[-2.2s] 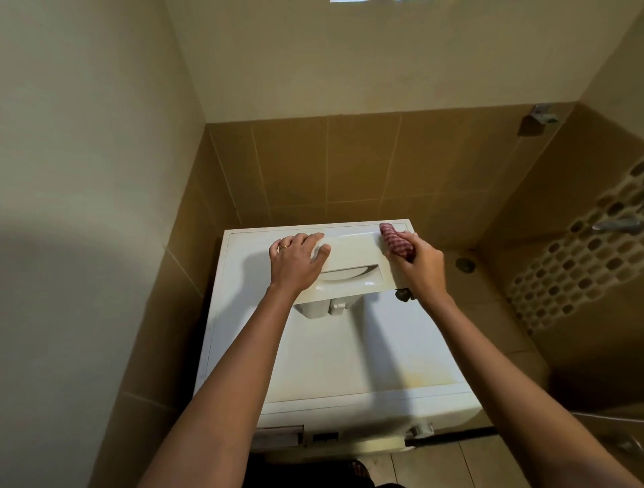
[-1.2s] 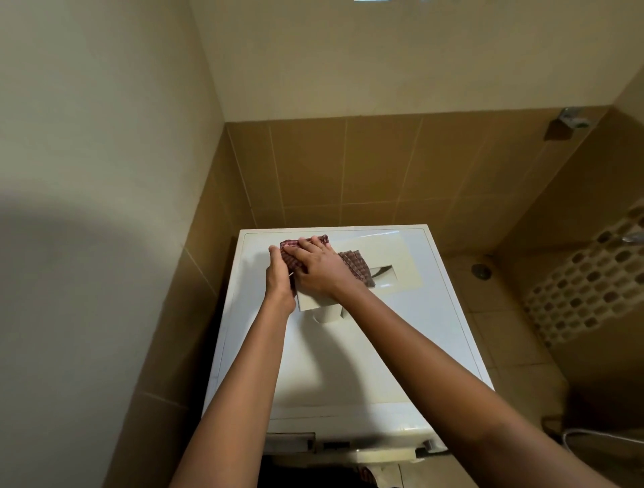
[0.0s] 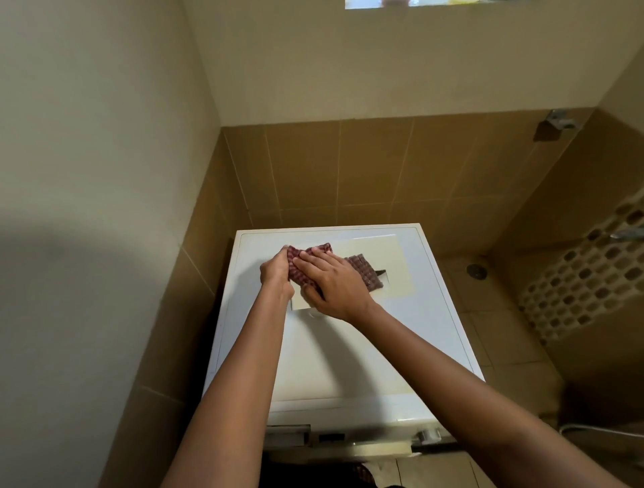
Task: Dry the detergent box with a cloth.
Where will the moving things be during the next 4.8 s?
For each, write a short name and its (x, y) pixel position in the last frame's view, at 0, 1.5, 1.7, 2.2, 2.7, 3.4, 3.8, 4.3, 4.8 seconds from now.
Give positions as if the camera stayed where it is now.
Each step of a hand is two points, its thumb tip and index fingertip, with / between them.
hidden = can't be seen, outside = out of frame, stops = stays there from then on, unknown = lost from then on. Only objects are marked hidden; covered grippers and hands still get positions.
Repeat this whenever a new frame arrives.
white plastic detergent drawer: (347, 280) (343, 274) (334, 274) (343, 268) (342, 266) (341, 292) (329, 295) (333, 293) (335, 293)
red checkered cloth: (332, 265) (394, 253) (372, 250) (395, 246) (404, 264) (321, 281) (369, 275) (327, 273) (382, 268)
left hand: (293, 248)/(295, 257) (281, 246)/(292, 260) (281, 245)/(289, 257) (280, 247)/(288, 261) (280, 252)/(274, 252) (314, 253)/(325, 277) (302, 276)/(310, 287) (293, 249)/(298, 277) (292, 255)/(295, 274)
right hand: (305, 283)/(298, 259) (376, 250)/(384, 233) (337, 245)/(337, 225) (393, 231)/(396, 232) (392, 243)/(394, 247) (316, 284)/(316, 266) (358, 260)/(360, 249) (325, 283)/(320, 259) (385, 267)/(381, 247)

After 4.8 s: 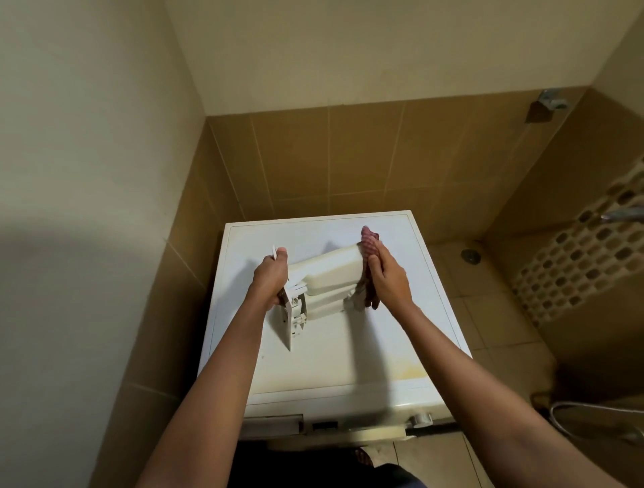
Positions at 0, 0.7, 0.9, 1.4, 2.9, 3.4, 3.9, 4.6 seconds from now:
white plastic detergent drawer: (324, 284) (319, 283) (323, 288) (322, 322) (332, 326) (332, 330) (330, 334) (323, 284)
red checkered cloth: (370, 257) (368, 273) (369, 272) (348, 282) (317, 316) (321, 336) (383, 334) (365, 266)
left hand: (278, 247)/(283, 266) (288, 273)/(288, 274) (279, 269)/(286, 280) (283, 286)/(288, 324) (282, 283)/(285, 316) (283, 283)/(285, 315) (282, 284)/(284, 310) (285, 281)/(276, 301)
right hand: (373, 256)/(369, 236) (371, 248)/(379, 250) (372, 243)/(377, 247) (341, 294)/(349, 273) (315, 339)/(318, 312) (321, 360)/(317, 336) (377, 338)/(389, 329) (376, 285)/(370, 261)

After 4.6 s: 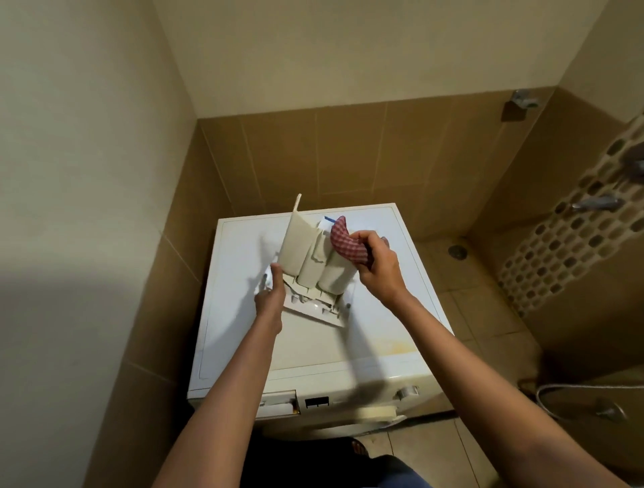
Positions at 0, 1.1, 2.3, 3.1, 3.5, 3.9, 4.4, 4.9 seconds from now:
white plastic detergent drawer: (312, 267) (312, 270) (310, 261) (304, 270) (310, 283) (317, 297) (318, 304) (321, 304)
red checkered cloth: (349, 244) (335, 249) (303, 257) (343, 291) (332, 311) (354, 317) (332, 303) (306, 302)
left hand: (276, 263)/(268, 285) (310, 280)/(276, 261) (302, 276)/(280, 264) (295, 300)/(294, 280) (297, 340)/(296, 326) (287, 355)/(301, 348) (299, 370)/(312, 355) (284, 272)/(285, 254)
right hand: (360, 262)/(353, 240) (338, 260)/(334, 232) (318, 272)/(306, 250) (330, 269)/(327, 270) (317, 286)/(317, 279) (328, 300)/(330, 296) (327, 290)/(326, 286) (312, 291)/(303, 289)

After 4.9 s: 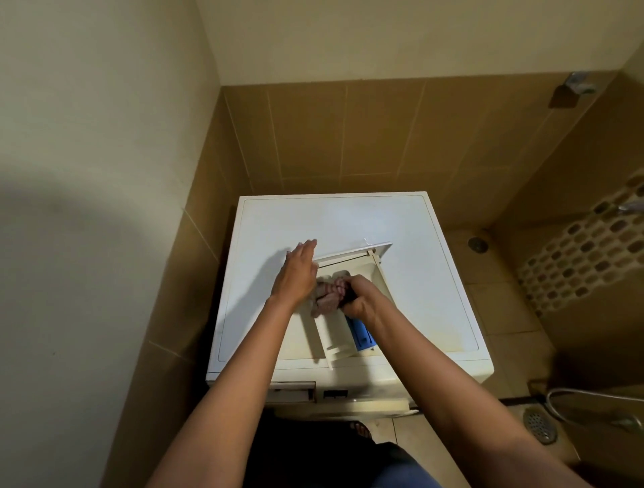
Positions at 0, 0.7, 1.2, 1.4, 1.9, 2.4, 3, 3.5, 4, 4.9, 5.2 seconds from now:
red checkered cloth: (332, 294) (339, 297) (344, 290) (358, 311) (342, 282) (349, 304) (358, 297) (365, 277) (377, 303) (377, 308) (365, 274)
left hand: (311, 261)/(313, 241) (298, 267)/(322, 252) (301, 266)/(322, 253) (302, 266)/(322, 253) (305, 262)/(321, 251) (302, 265)/(319, 250) (300, 266)/(319, 249) (301, 268)/(319, 251) (301, 268)/(317, 251) (302, 265)/(319, 252) (307, 260)/(320, 251)
right hand: (338, 283)/(330, 280) (343, 290)/(336, 284) (347, 293)/(341, 272) (343, 298)/(342, 283) (334, 310)/(343, 280) (340, 312)/(342, 285) (343, 301)/(355, 287) (359, 289)/(364, 270) (377, 308)/(374, 306) (372, 294)/(365, 289) (369, 269)/(367, 259)

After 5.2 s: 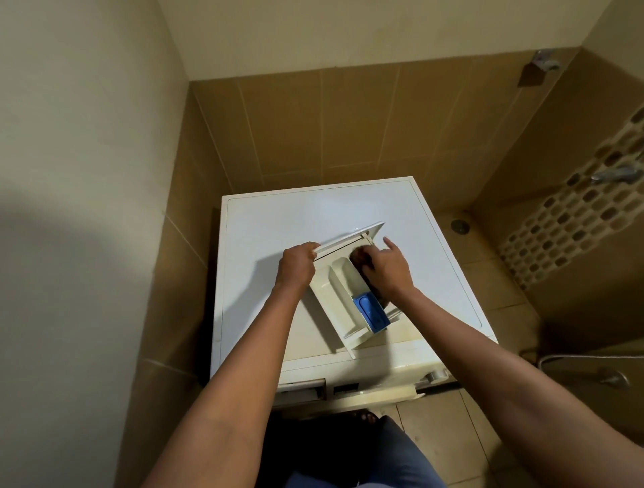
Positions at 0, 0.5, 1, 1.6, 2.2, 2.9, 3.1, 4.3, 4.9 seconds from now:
red checkered cloth: (364, 264) (322, 273) (324, 289) (339, 314) (326, 290) (373, 257) (385, 271) (355, 241) (378, 239)
left hand: (303, 255)/(316, 244) (306, 254)/(318, 246) (306, 255)/(316, 245) (304, 257)/(315, 244) (305, 255)/(314, 245) (304, 255)/(315, 245) (302, 255)/(314, 242) (298, 261)/(303, 265) (298, 254)/(313, 268)
right hand: (368, 258)/(365, 248) (322, 293)/(317, 265) (328, 286)/(322, 281) (353, 317)/(343, 310) (327, 293)/(329, 292) (377, 258)/(382, 248) (393, 271)/(398, 264) (366, 244)/(353, 231) (390, 242)/(390, 234)

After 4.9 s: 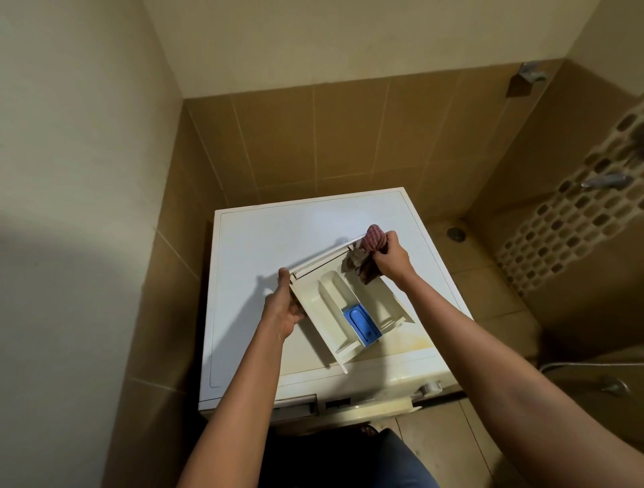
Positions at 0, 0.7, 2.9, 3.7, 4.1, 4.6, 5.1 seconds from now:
white plastic detergent drawer: (340, 299) (336, 293) (334, 262) (345, 258) (337, 260) (327, 255) (319, 254)
red checkered cloth: (367, 252) (377, 260) (302, 208) (310, 212) (345, 238) (369, 252) (355, 232)
left hand: (288, 268)/(304, 282) (304, 287)/(305, 276) (300, 267)/(295, 262) (312, 241)/(315, 239) (306, 251)/(305, 245) (282, 252)/(274, 250) (300, 244)/(280, 234)
right hand: (379, 254)/(379, 246) (387, 264)/(382, 254) (304, 206)/(307, 200) (313, 230)/(311, 207) (347, 253)/(347, 234) (360, 248)/(359, 221) (350, 202)/(371, 220)

